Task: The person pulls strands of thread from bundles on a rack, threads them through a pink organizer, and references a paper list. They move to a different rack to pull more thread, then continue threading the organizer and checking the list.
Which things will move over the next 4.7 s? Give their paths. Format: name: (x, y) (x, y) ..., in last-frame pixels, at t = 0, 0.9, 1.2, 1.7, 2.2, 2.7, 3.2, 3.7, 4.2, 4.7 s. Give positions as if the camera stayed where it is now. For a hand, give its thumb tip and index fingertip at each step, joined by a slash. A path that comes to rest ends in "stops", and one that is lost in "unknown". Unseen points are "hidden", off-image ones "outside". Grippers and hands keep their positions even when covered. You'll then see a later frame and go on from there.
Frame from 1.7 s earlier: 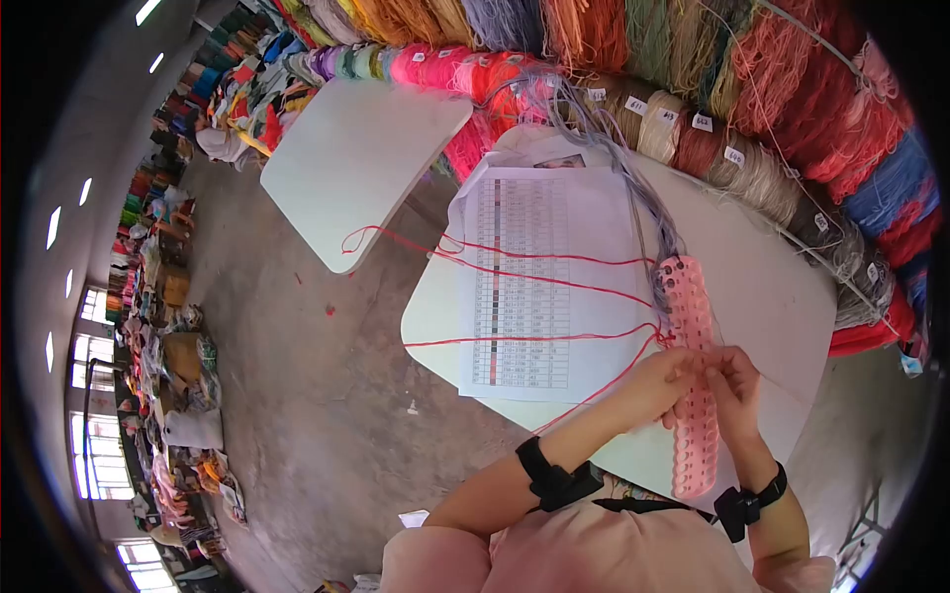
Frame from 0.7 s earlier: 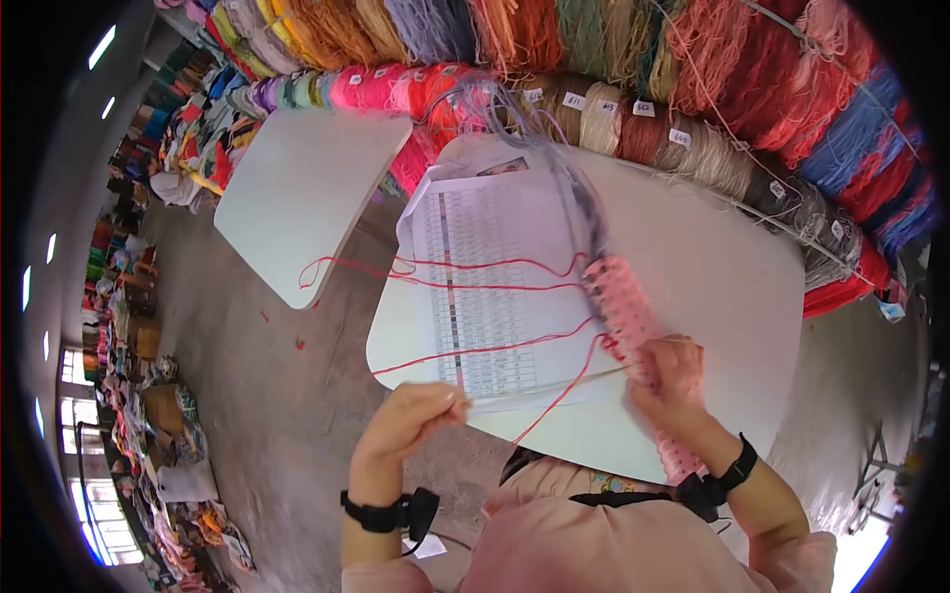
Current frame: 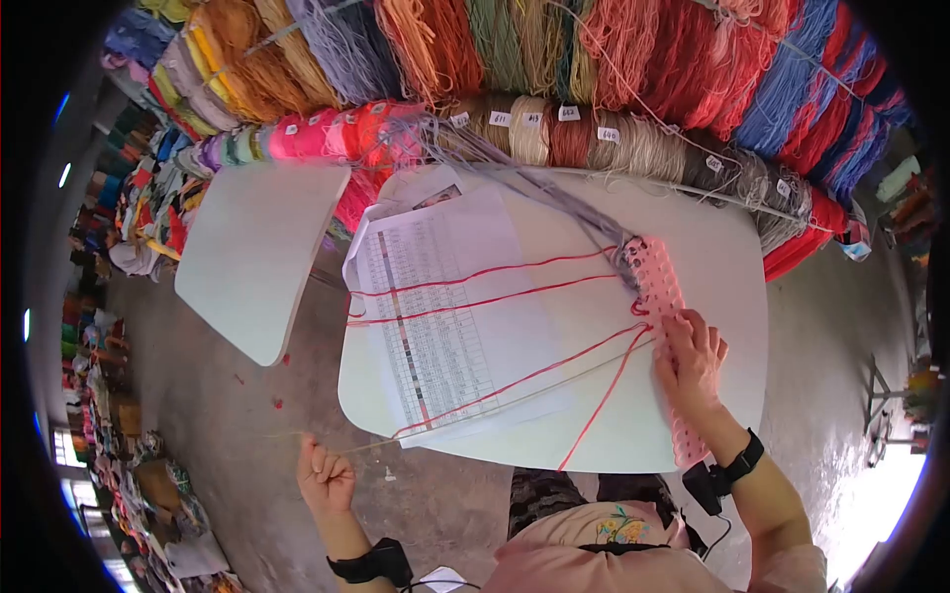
pink thread organizer with attached threads: (671, 348) (584, 320) stops
left hand: (304, 443)/(307, 444) (893, 411)/(891, 399) (903, 292)/(896, 280) (880, 196)/(874, 191) (844, 113)/(845, 108) (813, 81)/(812, 76) (808, 83)/(806, 86) (796, 60)/(798, 63) (808, 54)/(809, 55) (800, 50)/(800, 53)
right hand: (664, 355)/(670, 319) (842, 406)/(843, 399) (861, 324)/(857, 321) (844, 234)/(841, 235) (825, 124)/(822, 125) (756, 43)/(753, 43) outside outside outside outside

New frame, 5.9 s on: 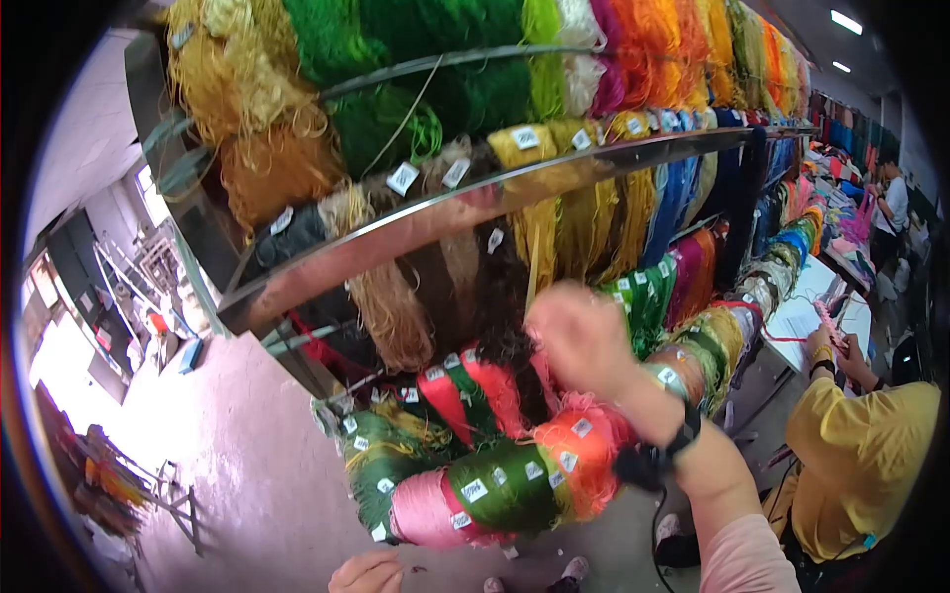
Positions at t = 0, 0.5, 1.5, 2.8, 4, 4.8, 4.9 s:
pink thread organizer with attached threads: hidden hidden (189, 335) (189, 335) (483, 335) stops
golden-yellow thread strand: (533, 279) (304, 509) (221, 425) hidden (432, 237) stops
left hand: (398, 576)/(397, 563) outside/(255, 592) (168, 397)/(170, 402) (359, 214)/(359, 215) (458, 234)/(463, 244) stops
right hand: (535, 345)/(537, 343) outside (225, 409)/(227, 411) (375, 237)/(382, 234) (461, 244)/(463, 247) stops

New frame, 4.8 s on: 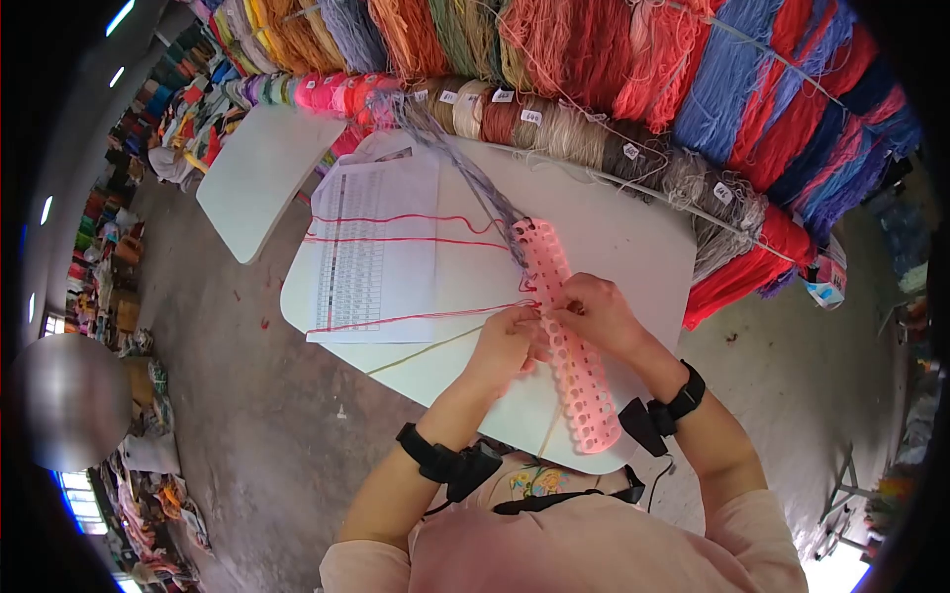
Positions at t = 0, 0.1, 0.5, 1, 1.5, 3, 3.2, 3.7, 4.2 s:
pink thread organizer with attached threads: (566, 338) (566, 339) (560, 340) (555, 343) (548, 346) (367, 392) (403, 404) (438, 403) hidden
golden-yellow thread strand: (551, 423) (551, 418) (550, 415) (551, 398) (555, 399) hidden hidden hidden hidden
left hand: (536, 327)/(546, 323) (541, 322)/(551, 324) (534, 332)/(541, 331) (485, 352)/(491, 343) (487, 349)/(500, 334) (268, 408)/(276, 425) (304, 373)/(319, 397) (101, 470)/(139, 497) unknown
right hand: (559, 315)/(562, 307) (556, 315)/(560, 307) (559, 334)/(565, 326) (565, 352)/(576, 348) (566, 348)/(566, 339) (520, 376)/(523, 336) (425, 422)/(407, 367) (338, 431)/(320, 384) (287, 418)/(288, 403)

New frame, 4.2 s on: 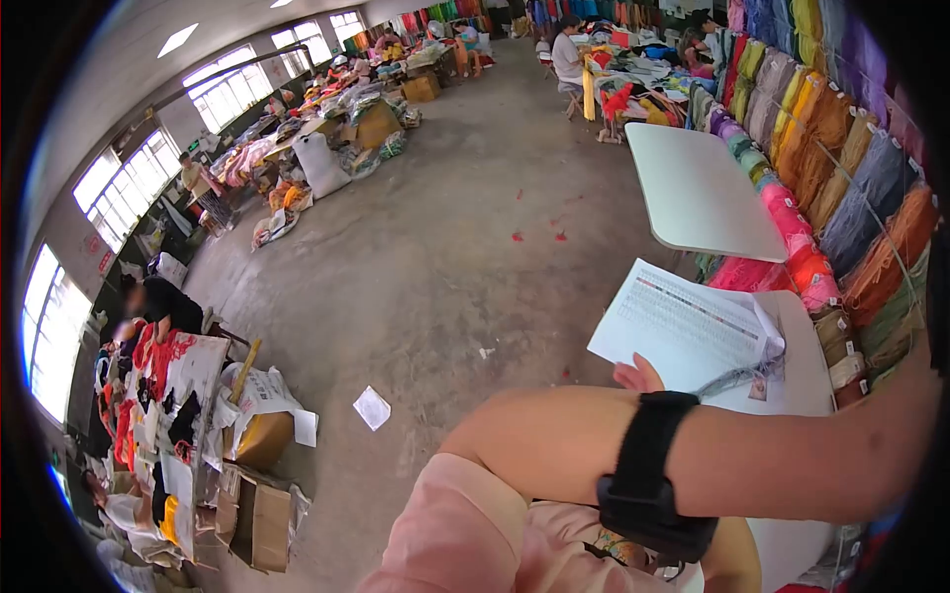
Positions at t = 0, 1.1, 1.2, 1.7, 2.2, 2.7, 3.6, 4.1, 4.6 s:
pink thread organizer with attached threads: hidden (785, 471) (782, 471) (773, 494) (785, 519) (742, 508) outside (815, 589) hidden
printed paper list sheets: (686, 329) (686, 329) (686, 329) (716, 368) (760, 431) stops
golden-yellow thread strand: hidden (614, 386) (621, 411) hidden hidden hidden hidden hidden hidden
left hand: (933, 361)/(898, 407) (509, 307)/(505, 314) (538, 320)/(529, 306) (674, 356)/(677, 361) (754, 499)/(757, 494) (739, 504)/(750, 493) (775, 535)/(784, 518) (774, 495)/(780, 496) (771, 540)/(807, 483)
right hand: (638, 389)/(621, 369) (810, 456)/(783, 446) (805, 450)/(780, 448) (796, 487)/(780, 491) (796, 524)/(781, 523) (769, 534)/(791, 515) outside unknown

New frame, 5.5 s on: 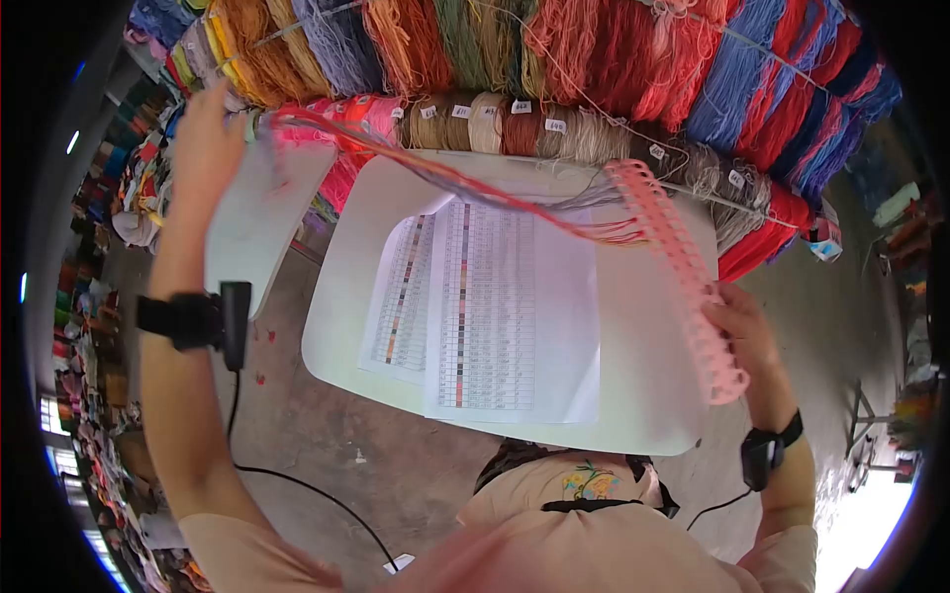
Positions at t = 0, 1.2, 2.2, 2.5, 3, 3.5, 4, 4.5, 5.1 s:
pink thread organizer with attached threads: (683, 277) (632, 296) stops
printed paper list sheets: (487, 314) (475, 325) (482, 323) (482, 321) (478, 323) (466, 329) (466, 311) stops
left hand: (245, 119)/(241, 90) (471, 360)/(464, 325) (474, 354)/(468, 318) (474, 354)/(469, 318) (465, 356)/(466, 319) (466, 357)/(464, 323) (455, 340)/(458, 328) (250, 191)/(260, 186) outside
right hand: (707, 304)/(697, 295) (627, 348)/(629, 311) (629, 348)/(627, 314) (628, 347)/(628, 314) (628, 346)/(628, 314) (629, 349)/(632, 315) (641, 346)/(640, 316) (410, 336)/(413, 313) (447, 384)/(452, 358)

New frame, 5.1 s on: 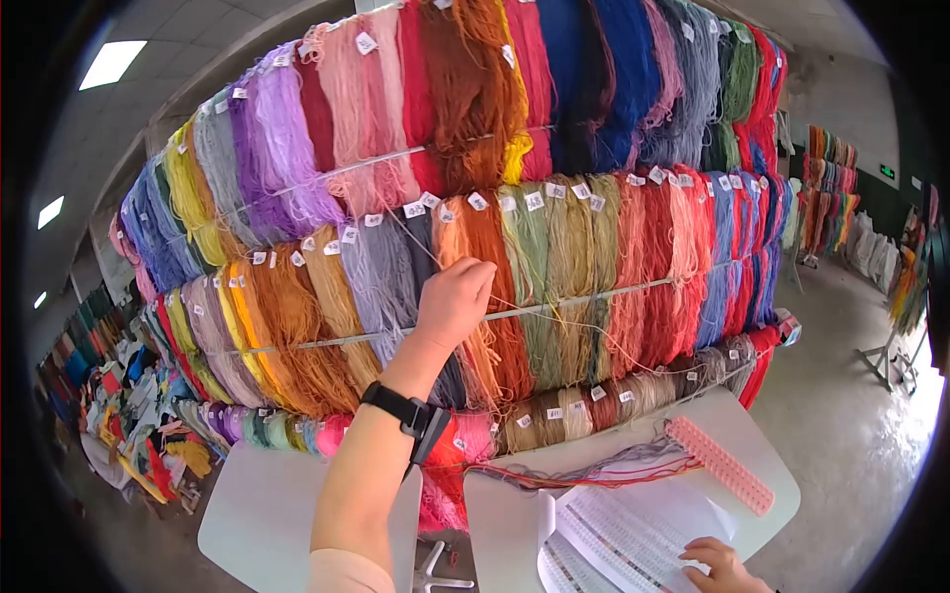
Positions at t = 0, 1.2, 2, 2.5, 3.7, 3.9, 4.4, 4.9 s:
peach thread strand: (472, 264) (596, 421) (787, 552) (838, 382) (748, 436) (740, 448) (740, 451) (727, 470)
left hand: (471, 266)/(471, 261) (622, 492)/(627, 486) (819, 561)/(831, 538) (746, 498)/(740, 492) (718, 468)/(715, 468) (711, 472)/(710, 469) (709, 470)/(708, 462) (702, 494)/(699, 501)
right hand: (689, 570)/(685, 556) (668, 502)/(654, 483) (890, 488)/(888, 499) (801, 402)/(795, 399) (732, 462)/(731, 456) stops

